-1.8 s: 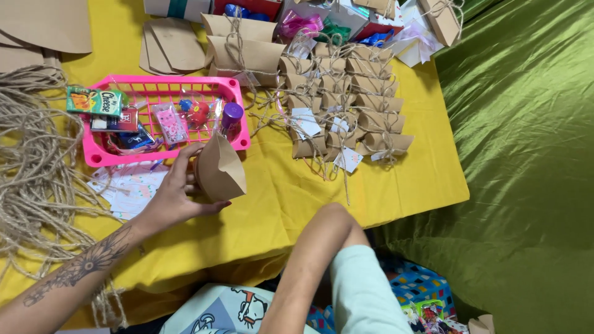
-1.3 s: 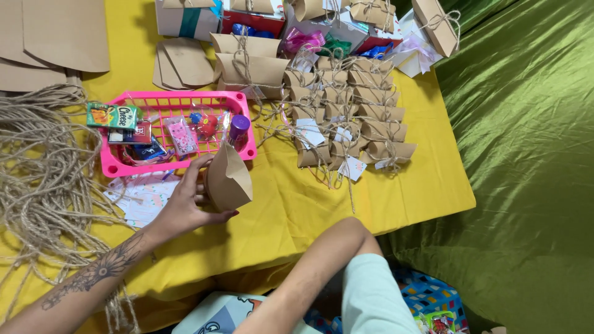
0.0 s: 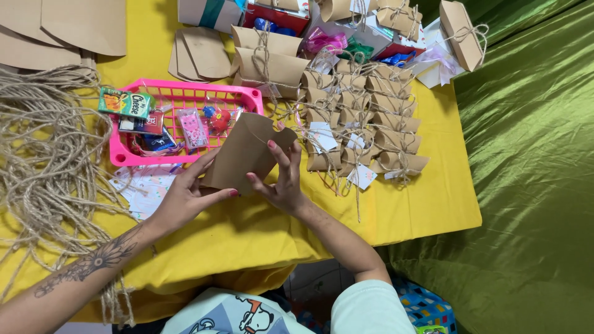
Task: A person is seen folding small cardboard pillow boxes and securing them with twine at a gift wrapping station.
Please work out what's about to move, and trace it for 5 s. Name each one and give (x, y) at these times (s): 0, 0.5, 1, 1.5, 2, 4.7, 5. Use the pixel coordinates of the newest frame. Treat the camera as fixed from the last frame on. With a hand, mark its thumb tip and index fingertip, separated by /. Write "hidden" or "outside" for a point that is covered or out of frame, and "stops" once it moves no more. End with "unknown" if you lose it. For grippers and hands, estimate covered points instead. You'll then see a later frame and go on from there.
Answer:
brown cardboard pillow box: (245, 154) (242, 165) (241, 165) (233, 167) (217, 147) (241, 208) (241, 208)
length of jute twine: hidden hidden hidden hidden hidden (247, 218) (237, 227)
left hand: (232, 192)/(224, 143) (234, 197)/(233, 155) (217, 185)/(223, 158) (192, 159)/(206, 137) (198, 175)/(201, 144) (82, 171)/(87, 160) (239, 149)/(245, 134)
right hand: (250, 175)/(271, 146) (257, 168)/(273, 139) (294, 136)/(288, 148) (279, 147)/(273, 135) (278, 161)/(257, 126) (392, 187)/(398, 173) (282, 163)/(273, 148)

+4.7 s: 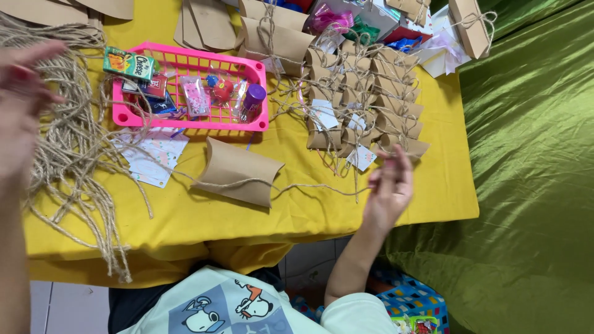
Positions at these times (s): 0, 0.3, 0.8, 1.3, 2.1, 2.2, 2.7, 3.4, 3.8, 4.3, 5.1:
length of jute twine: (243, 182) (233, 192) (231, 186) (226, 190) stops
left hand: (81, 118)/(86, 107) (238, 112)/(244, 96) (244, 123)/(239, 95) (242, 126)/(235, 95) (248, 128)/(246, 113) (249, 127)/(244, 119) (244, 124)/(236, 118) (244, 130)/(236, 122) (238, 125)/(248, 125) (234, 112)/(236, 102) (239, 130)/(245, 138)
right hand: (390, 165)/(397, 150) (280, 132)/(272, 116) (249, 133)/(248, 132) (255, 128)/(266, 133) (252, 136)/(248, 131) (250, 134)/(249, 126) (262, 121)/(257, 111) (259, 128)/(252, 122) (259, 129)/(257, 119) (271, 121)/(266, 127) (251, 144)/(240, 143)

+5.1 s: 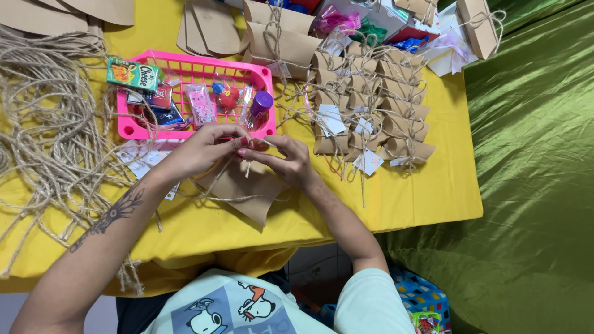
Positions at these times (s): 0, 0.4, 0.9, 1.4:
length of jute twine: (232, 199) (231, 200) (234, 202) (232, 212)
left hand: (246, 138)/(252, 145) (230, 117)/(230, 115) (227, 114)/(237, 113) (238, 127)/(248, 120)
right hand: (258, 152)/(247, 151) (263, 143)/(258, 143) (285, 133)/(277, 136) (282, 123)/(255, 120)

